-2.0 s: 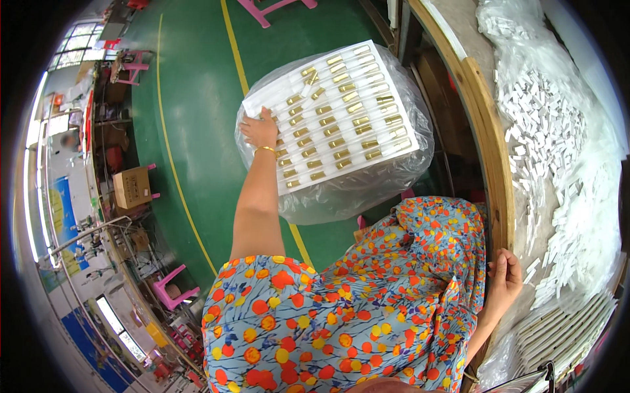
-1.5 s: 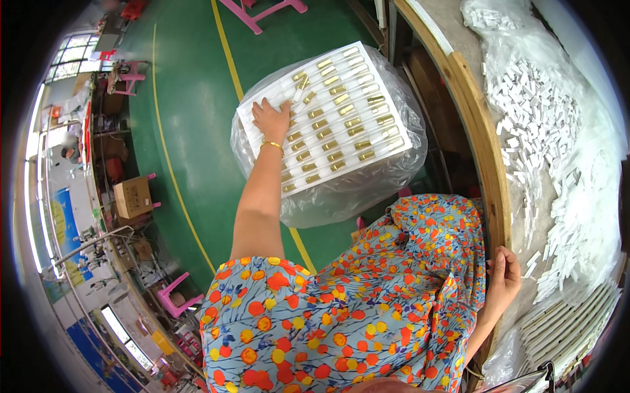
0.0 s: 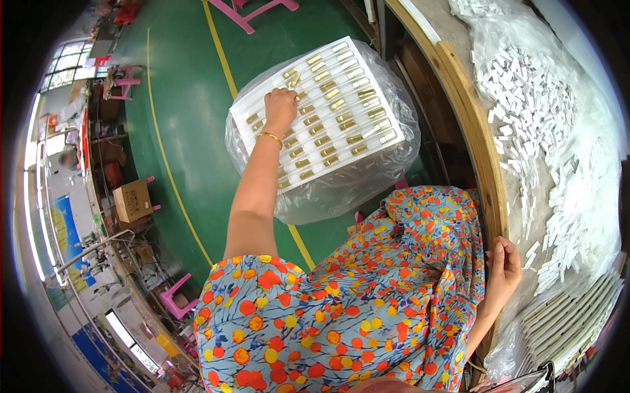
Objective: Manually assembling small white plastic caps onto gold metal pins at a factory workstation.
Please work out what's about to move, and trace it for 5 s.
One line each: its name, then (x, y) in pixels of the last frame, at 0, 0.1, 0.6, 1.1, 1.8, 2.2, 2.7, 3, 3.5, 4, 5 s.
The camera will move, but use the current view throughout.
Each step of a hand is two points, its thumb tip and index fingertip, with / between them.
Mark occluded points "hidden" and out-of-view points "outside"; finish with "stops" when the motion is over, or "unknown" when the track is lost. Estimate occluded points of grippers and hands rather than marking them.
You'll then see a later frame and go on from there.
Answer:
thin clear stem with white tip: hidden hidden hidden hidden hidden hidden hidden hidden hidden (539, 184) (537, 244)
left hand: (294, 102)/(296, 99) (292, 103)/(293, 100) (278, 86)/(278, 83) (285, 93)/(288, 92) (232, 133)/(231, 130) (257, 129)/(256, 125) (269, 121)/(271, 118) (270, 116)/(272, 113) (386, 129)/(388, 119) (532, 181)/(538, 180) (539, 240)/(530, 237)

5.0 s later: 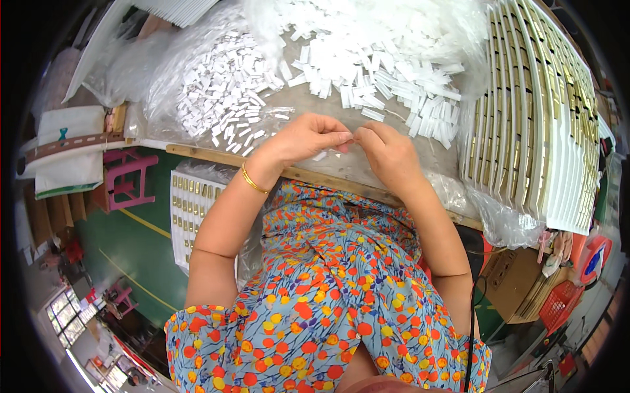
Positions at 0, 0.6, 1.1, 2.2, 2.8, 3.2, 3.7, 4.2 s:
thin clear stem with white tip: (352, 138) (388, 173) (404, 168) (382, 151) (380, 149) (373, 158) (357, 164) (343, 160)
translucent ribbed plastic sleeve: (377, 142) (377, 142) (377, 142) (379, 136) (380, 136) (369, 136) (352, 152) (333, 138)
left hand: (347, 135)/(347, 140) (390, 161)/(393, 155) (358, 139)/(347, 130) (378, 142)/(381, 131) (377, 141)/(381, 132) (367, 124)/(370, 123) (348, 147)/(351, 143) (332, 137)/(334, 131)
right hand: (365, 143)/(361, 136) (400, 154)/(400, 149) (407, 154)/(408, 149) (390, 143)/(391, 137) (388, 144)/(389, 138) (394, 145)/(391, 141) (358, 167)/(358, 170) (370, 150)/(379, 149)

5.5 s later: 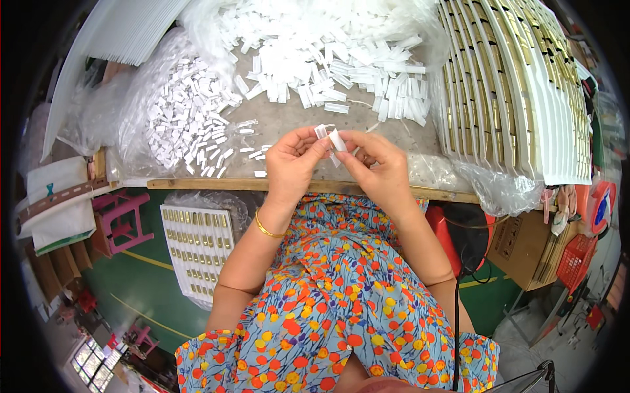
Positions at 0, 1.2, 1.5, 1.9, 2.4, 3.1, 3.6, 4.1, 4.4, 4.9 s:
white plastic cap: (338, 141) (338, 147) (340, 146) (339, 137) (339, 138) (333, 139) (338, 158) (349, 164) (369, 187) (370, 136)
left hand: (324, 140)/(324, 129) (322, 134)/(326, 126) (323, 134)/(323, 126) (329, 138)/(330, 126) (331, 148)/(333, 130) (329, 138)/(333, 128) (328, 162)/(332, 148) (343, 171)/(343, 159) (362, 200)/(374, 170) (357, 148)/(359, 148)
right hand: (344, 154)/(344, 135) (340, 159)/(336, 150) (342, 158)/(341, 148) (341, 151)/(343, 133) (340, 153)/(344, 135) (342, 153)/(343, 140) (346, 168)/(353, 164) (360, 176)/(365, 170) (386, 198)/(389, 184) (572, 140)/(573, 144)

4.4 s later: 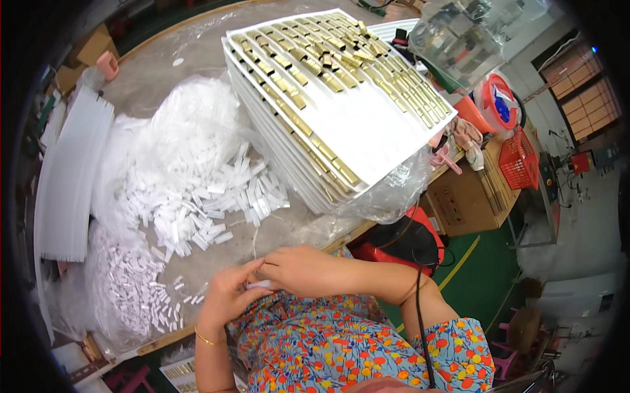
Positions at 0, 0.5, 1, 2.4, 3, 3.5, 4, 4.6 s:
white plastic cap: (261, 284) (245, 248) (245, 240) (242, 276) (239, 276) (244, 282) (249, 285) (237, 275)
gold metal shell: hidden hidden hidden (255, 261) (252, 265) (257, 273) (259, 276) (250, 268)
left hand: (268, 293)/(262, 269) (244, 262)/(246, 260) (242, 255)/(244, 247) (254, 278)/(249, 267) (244, 277)/(243, 272) (251, 281)/(250, 279) (260, 284)/(257, 279) (242, 277)/(242, 269)
right hand: (278, 282)/(274, 273) (398, 101)/(404, 101) (412, 104)/(408, 93) (263, 256)/(256, 253) (258, 263)/(252, 259) (263, 270)/(258, 267) (266, 274)/(261, 269) (253, 273)/(249, 264)

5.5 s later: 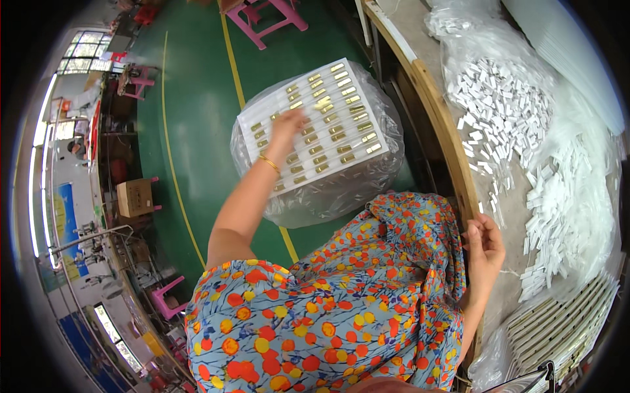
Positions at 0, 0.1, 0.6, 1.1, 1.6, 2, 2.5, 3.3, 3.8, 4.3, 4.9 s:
thin clear stem with white tip: hidden hidden hidden hidden hidden (527, 216) (522, 251) (513, 276) (512, 283) (532, 270) (528, 273)
left hand: (302, 112)/(303, 112) (268, 110)/(269, 113) (263, 112)/(256, 121) (305, 78)/(301, 70) (519, 158)/(525, 147) (533, 203)/(534, 201) (519, 250)/(512, 247) (520, 268)/(519, 266) (535, 239)/(539, 241) (532, 260)/(531, 257) (530, 267)/(534, 268)
right hand: (472, 227)/(478, 215) (476, 233)/(480, 224) (487, 238)/(488, 232) (513, 191)/(514, 188) (509, 233)/(508, 232) (512, 246)/(516, 242) (525, 266)/(530, 259) (526, 271)/(527, 266) (525, 277)/(526, 273) (534, 271)/(540, 268) (536, 276)/(540, 274)

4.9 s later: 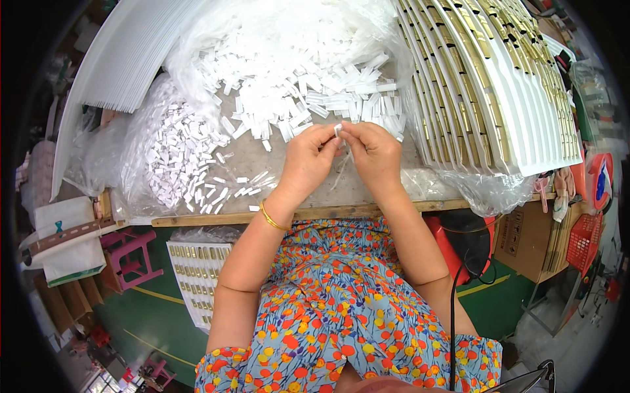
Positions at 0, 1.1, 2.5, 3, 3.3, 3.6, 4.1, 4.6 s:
thin clear stem with white tip: (343, 144) (341, 157) (336, 169) (330, 162) hidden hidden hidden hidden
translucent ribbed plastic sleeve: (338, 131) (330, 140) (323, 147) (312, 137) (318, 136) (323, 137) stops
left hand: (337, 139)/(344, 128) (322, 126)/(331, 126) (320, 141)/(327, 138) (318, 140)/(321, 132) (324, 144)/(324, 130) (325, 149)/(324, 131) (331, 146)/(333, 131) (324, 142)/(334, 136)
right hand: (347, 132)/(346, 125) (347, 141)/(350, 130) (348, 130)/(346, 132) (349, 148)/(349, 132) (336, 154)/(335, 136) (337, 156)/(335, 137) (338, 151)/(335, 137) (332, 159)/(327, 163)

